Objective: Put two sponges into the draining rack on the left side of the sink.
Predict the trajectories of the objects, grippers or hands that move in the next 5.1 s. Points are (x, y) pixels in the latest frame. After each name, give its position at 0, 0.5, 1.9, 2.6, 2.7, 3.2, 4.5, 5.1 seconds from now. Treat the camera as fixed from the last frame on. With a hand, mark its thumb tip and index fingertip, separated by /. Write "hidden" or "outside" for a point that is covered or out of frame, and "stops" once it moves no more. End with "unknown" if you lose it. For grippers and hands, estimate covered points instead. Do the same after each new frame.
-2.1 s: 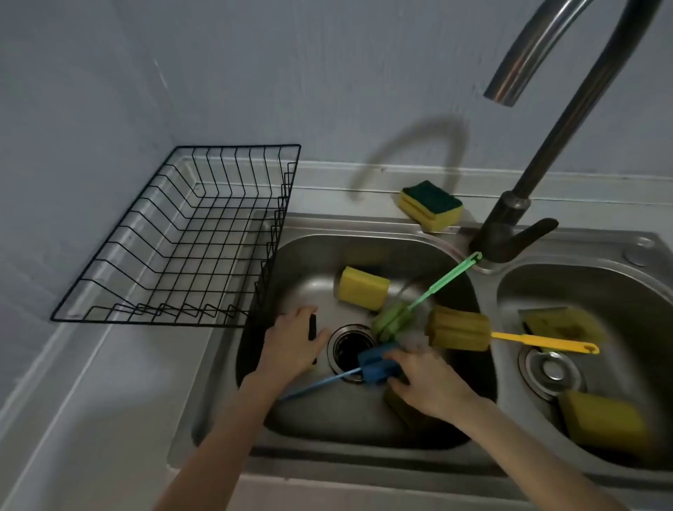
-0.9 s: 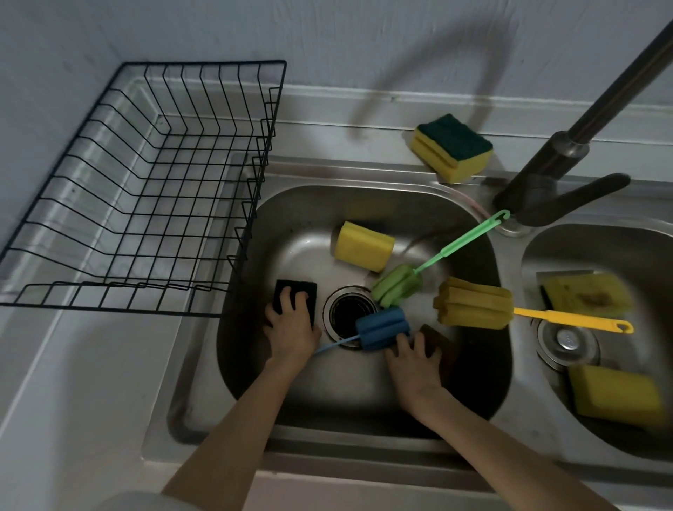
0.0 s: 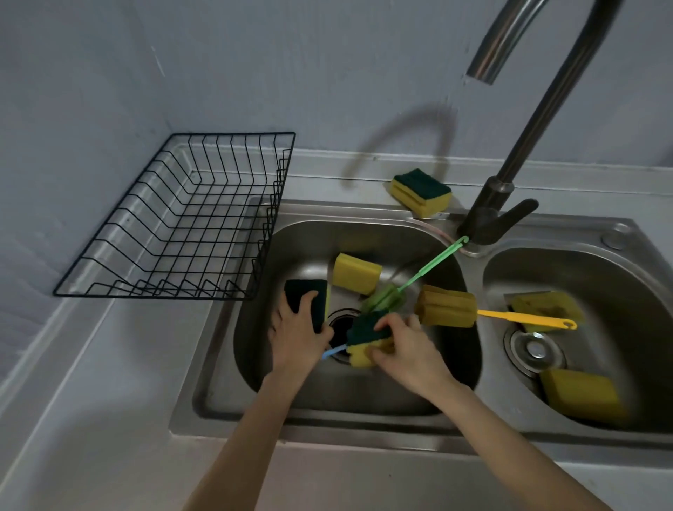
yellow sponge with dark green pad: (307, 303) (325, 274) (144, 216) (168, 207) (169, 208) (182, 204) (198, 198) (193, 200)
yellow sponge with green pad: (372, 338) (385, 276) (221, 181) (207, 180) (209, 181) (195, 173) (208, 175) (208, 175)
left hand: (326, 320)/(312, 285) (345, 292)/(333, 248) (165, 241)/(149, 200) (178, 224)/(171, 190) (178, 224)/(173, 192) (180, 223)/(171, 181) (188, 188)/(196, 172) (256, 178)/(265, 150)
right hand: (367, 344)/(374, 318) (386, 311)/(396, 290) (223, 195)/(238, 161) (213, 184)/(213, 161) (215, 183)/(212, 163) (188, 164)/(196, 166) (210, 178)/(221, 165) (310, 190)/(316, 164)

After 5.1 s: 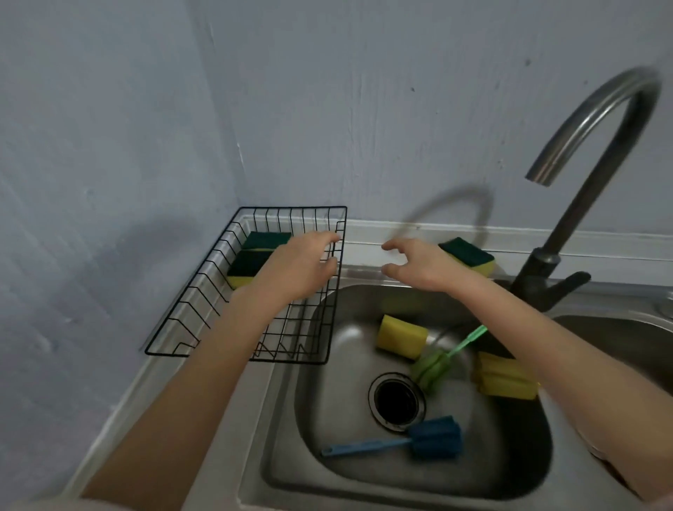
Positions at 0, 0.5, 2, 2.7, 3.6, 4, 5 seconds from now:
yellow sponge with green pad: (468, 256) (468, 256) (457, 259) (458, 247) (339, 258) (278, 273) (242, 286)
yellow sponge with green pad: (402, 337) (402, 337) (398, 339) (410, 287) (265, 282) (227, 300) (240, 315)
left hand: (336, 254)/(340, 229) (412, 281)/(410, 255) (404, 340)/(396, 323) (423, 300)/(403, 273) (267, 309)/(243, 271) (210, 324)/(195, 286) (215, 329)/(203, 296)
right hand: (379, 263)/(380, 239) (460, 287)/(454, 262) (456, 273)/(466, 245) (464, 265)/(479, 232) (339, 284)/(352, 243) (277, 294)/(281, 255) (261, 307)/(244, 273)

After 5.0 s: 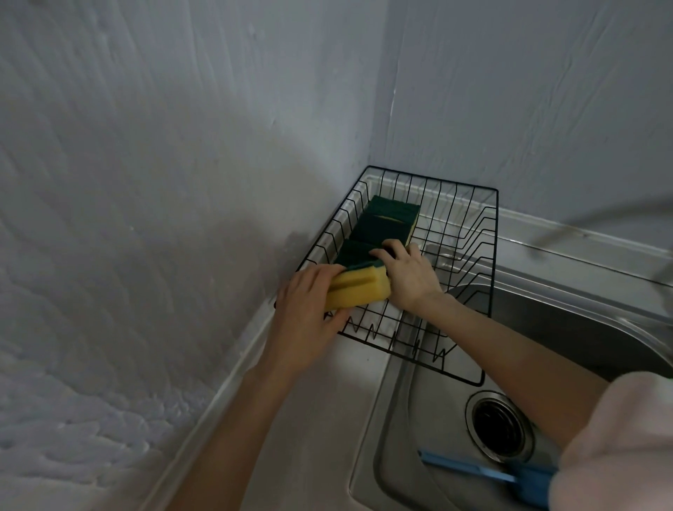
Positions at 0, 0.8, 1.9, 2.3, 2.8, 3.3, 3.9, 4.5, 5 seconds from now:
yellow sponge with green pad: (355, 287) (361, 287) (348, 294) (350, 288) (333, 288) stops
left hand: (351, 303)/(342, 263) (361, 306)/(361, 267) (369, 300)/(361, 293) (398, 321)/(390, 297) (582, 411)/(563, 353) outside outside outside outside
right hand: (382, 284)/(370, 243) (381, 280)/(378, 283) (381, 301)/(388, 299) (415, 320)/(420, 272) (596, 408)/(597, 342) outside outside outside outside

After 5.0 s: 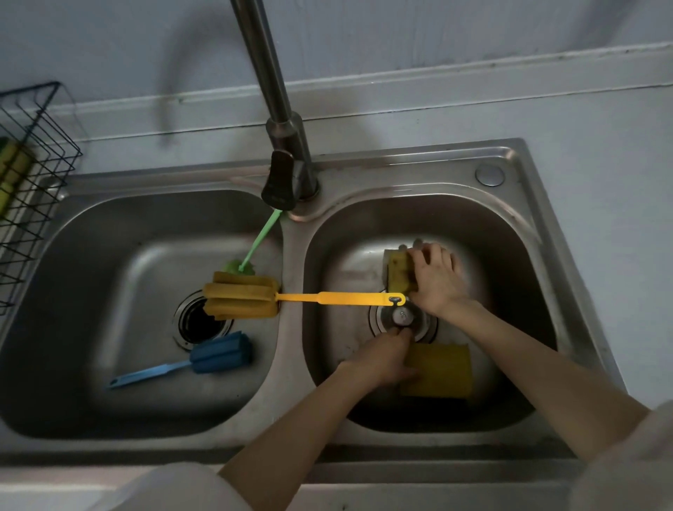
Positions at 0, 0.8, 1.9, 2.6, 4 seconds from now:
stained yellow sponge with green pad: (410, 271) (430, 242) (65, 252) outside outside
yellow sponge with green pad: (434, 371) (412, 360) outside outside outside
left hand: (417, 370)/(407, 336) (410, 354)/(407, 312) outside outside outside
right hand: (405, 290)/(410, 244) (407, 254)/(439, 190) (41, 258)/(27, 177) outside outside

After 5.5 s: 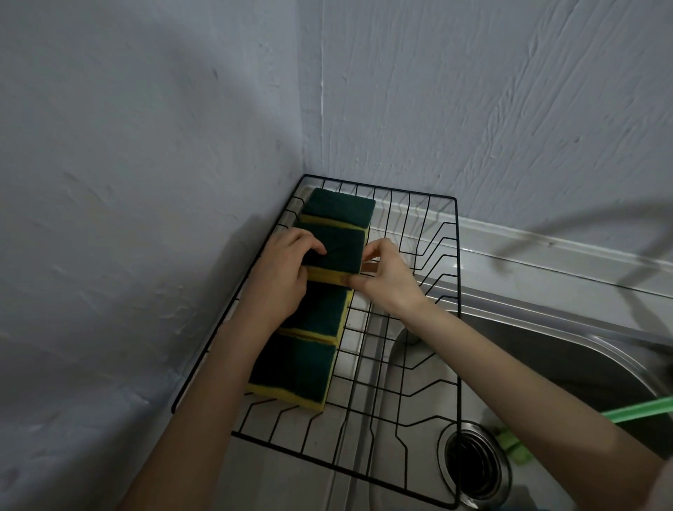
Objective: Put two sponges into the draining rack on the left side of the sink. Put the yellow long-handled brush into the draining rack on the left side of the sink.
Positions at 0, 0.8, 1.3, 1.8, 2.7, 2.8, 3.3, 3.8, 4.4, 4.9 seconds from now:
yellow long-handled sponge brush: (583, 427) (583, 427) (583, 427) (583, 427) (592, 444) (594, 446) (540, 398) (430, 353) (429, 241) (443, 206)
left hand: (297, 261)/(320, 247) (326, 267)/(331, 229) (484, 387)/(493, 323) outside/(665, 462) outside outside outside outside/(455, 456) (407, 333)/(395, 271) (426, 257)/(416, 205)
right hand: (343, 275)/(363, 254) (357, 276)/(371, 243) (490, 369)/(497, 305) outside outside outside outside outside (635, 217)/(648, 225) (554, 158)/(548, 165)

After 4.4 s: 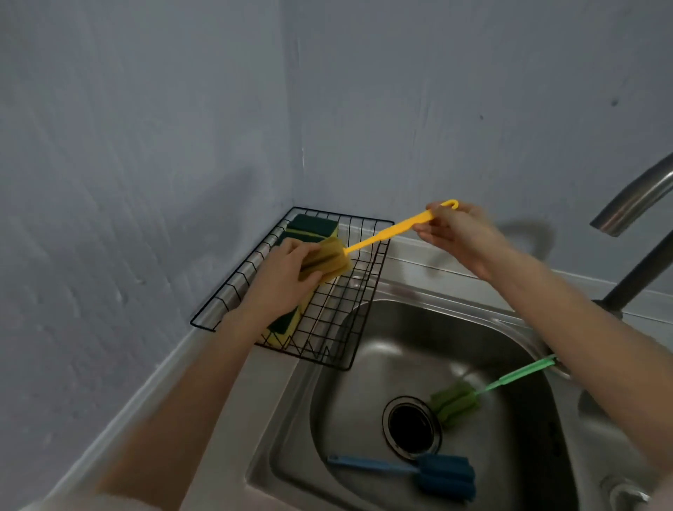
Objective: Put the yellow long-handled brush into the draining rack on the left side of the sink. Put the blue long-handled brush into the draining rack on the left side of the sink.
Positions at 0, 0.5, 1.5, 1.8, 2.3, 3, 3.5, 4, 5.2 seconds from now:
yellow long-handled sponge brush: (365, 242) (387, 224) (388, 233) (384, 237) stops
blue long-handled sponge brush: (407, 468) (407, 468) (407, 468) (407, 468) (407, 468) (404, 462) (428, 427) (460, 362) (396, 229)
left hand: (323, 267)/(321, 237) (361, 251)/(357, 219) (386, 238)/(393, 230) (429, 290)/(434, 276) (414, 410)/(416, 402) (386, 455)/(389, 455) (403, 408)/(404, 404) (449, 319)/(447, 310) (361, 250)/(362, 232)
right hand: (431, 206)/(428, 206) (430, 189)/(426, 192) (446, 241)/(444, 234) (459, 300)/(450, 291) (433, 419)/(428, 401) (418, 458)/(407, 451) (439, 431)/(430, 422) (452, 371)/(454, 363) (441, 197)/(436, 201)

